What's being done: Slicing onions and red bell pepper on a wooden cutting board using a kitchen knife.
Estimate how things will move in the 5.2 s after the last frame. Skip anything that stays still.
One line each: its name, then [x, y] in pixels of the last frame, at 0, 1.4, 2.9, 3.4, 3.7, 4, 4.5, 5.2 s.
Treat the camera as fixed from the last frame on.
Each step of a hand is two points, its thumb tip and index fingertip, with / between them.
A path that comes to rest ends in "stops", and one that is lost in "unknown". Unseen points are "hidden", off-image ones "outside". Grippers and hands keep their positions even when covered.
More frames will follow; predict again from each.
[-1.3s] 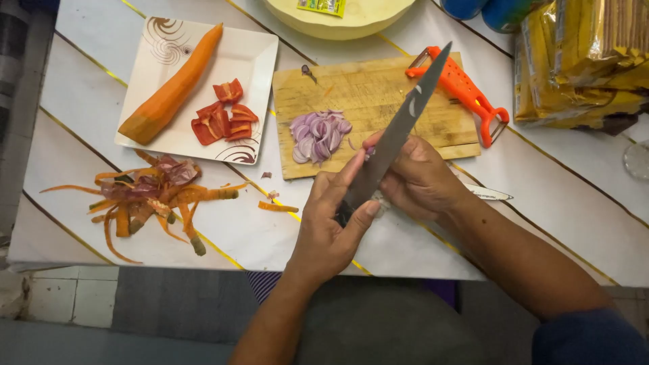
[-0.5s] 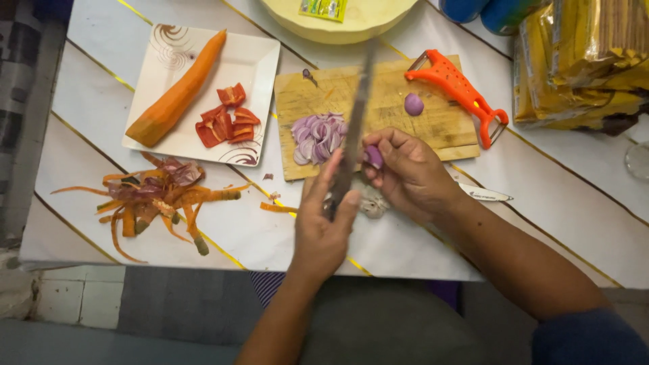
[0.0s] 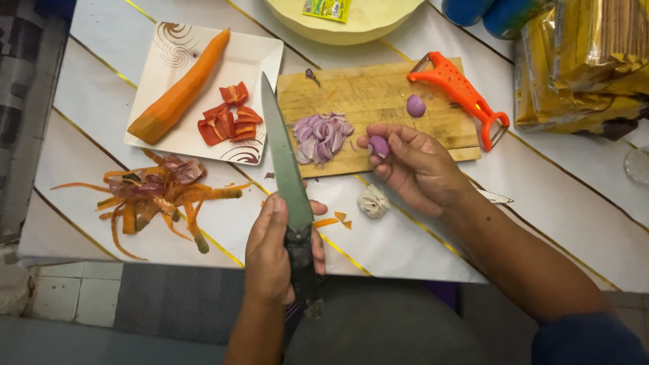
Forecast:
large kitchen knife with black handle: [290, 182] [281, 197] [344, 154] [348, 154] stops
peeled purple onion half: [379, 146] [382, 137] [360, 140] stops
left hand: [281, 200]/[309, 213] [286, 236]/[286, 207] [333, 198]/[331, 172] [338, 203]/[336, 170] [339, 207]/[336, 173] [340, 201]/[337, 169] [336, 199]/[337, 168] [339, 206]/[338, 172]
right hand: [389, 141]/[370, 131] [378, 150]/[382, 136] [360, 146]/[360, 140] stops

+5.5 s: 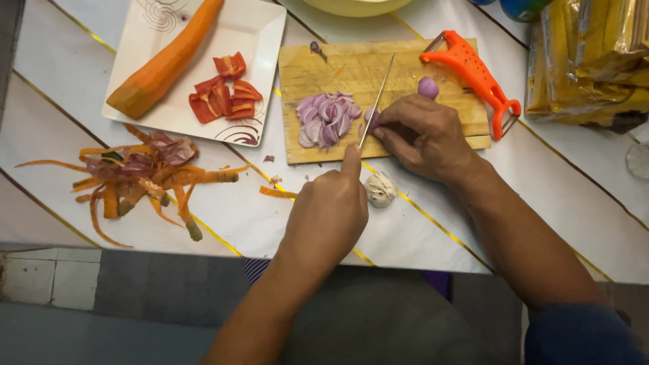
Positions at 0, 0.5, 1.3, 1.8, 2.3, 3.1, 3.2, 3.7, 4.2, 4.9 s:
large kitchen knife with black handle: [366, 133] [353, 134] [367, 137] [361, 133] [365, 137] [362, 134] [366, 136] [366, 137] [356, 138] [366, 137]
left hand: [352, 183]/[353, 147] [338, 181]/[337, 150] [351, 189]/[351, 153] [346, 182]/[347, 149] [352, 185]/[351, 152] [346, 182]/[346, 152] [350, 188]/[349, 154] [355, 187]/[352, 152] [339, 182]/[340, 153] [352, 187]/[351, 153]

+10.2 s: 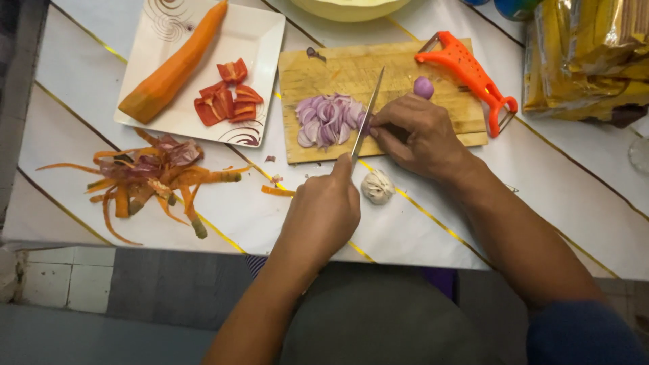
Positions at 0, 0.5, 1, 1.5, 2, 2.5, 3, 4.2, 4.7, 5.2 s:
large kitchen knife with black handle: [358, 141] [358, 143] [356, 146] [356, 143] [356, 147] [356, 148] [354, 148] [352, 153] stops
left hand: [346, 182]/[347, 159] [340, 185]/[341, 163] [337, 181]/[340, 160] [340, 182]/[343, 162] [338, 186]/[341, 164] [337, 184]/[340, 163] [335, 182]/[338, 163] [335, 185]/[337, 169] stops

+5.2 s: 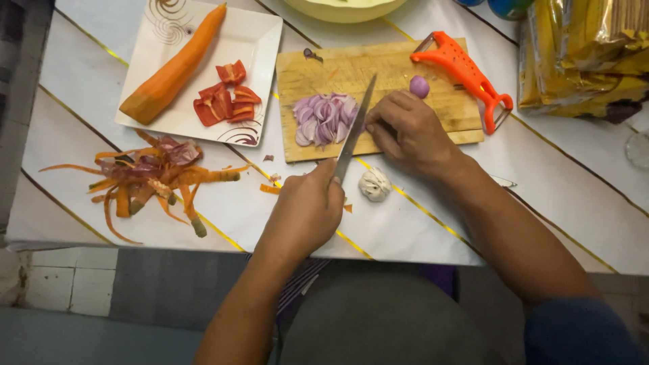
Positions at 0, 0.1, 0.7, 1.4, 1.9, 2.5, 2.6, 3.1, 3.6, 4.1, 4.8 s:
large kitchen knife with black handle: [347, 151] [344, 148] [346, 151] [350, 147] [340, 148] [331, 158] [333, 158] [329, 152] [303, 152] [309, 161] [330, 159]
peeled purple onion half: [419, 86] [419, 86] [419, 86] [419, 86] [419, 86] [419, 86] [419, 86] [419, 86] [410, 97] [398, 112] [369, 122]
left hand: [332, 181]/[334, 167] [330, 183]/[332, 169] [328, 189]/[330, 172] [331, 186]/[334, 172] [330, 197]/[322, 163] [325, 201]/[320, 167] [326, 202]/[319, 167] [323, 206]/[316, 170] [301, 209]/[294, 179] [304, 212]/[300, 185] [322, 201]/[322, 179]
right hand: [368, 124]/[368, 124] [366, 125]/[367, 123] [368, 124]/[369, 122] [367, 125]/[366, 123] [363, 116]/[361, 119] [345, 123]/[344, 133] [348, 121]/[339, 131] [455, 82]/[432, 66] [410, 106]/[407, 95] [405, 122]/[410, 114] [366, 132]/[368, 120]

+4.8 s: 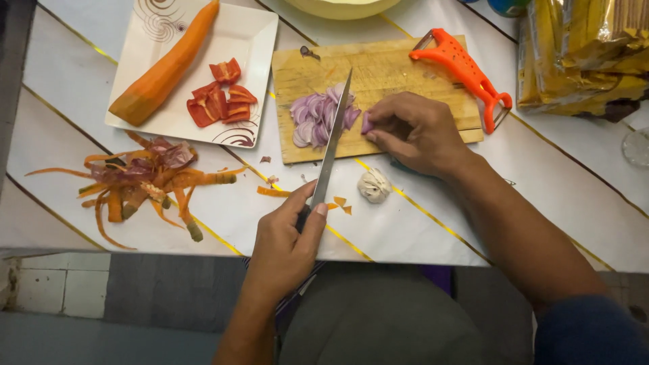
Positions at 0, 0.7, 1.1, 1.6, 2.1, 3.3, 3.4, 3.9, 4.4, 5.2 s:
large kitchen knife with black handle: [328, 162] [344, 150] [350, 153] [350, 151] [350, 147] [351, 151] [352, 150] [340, 144] [352, 151] [344, 149]
left hand: [320, 206]/[319, 183] [334, 194]/[331, 173] [339, 197]/[335, 176] [339, 199]/[336, 178] [336, 194]/[336, 187] [336, 200]/[335, 180] [338, 198]/[336, 180] [330, 185]/[329, 173] [336, 199]/[335, 181] [328, 190]/[328, 175]

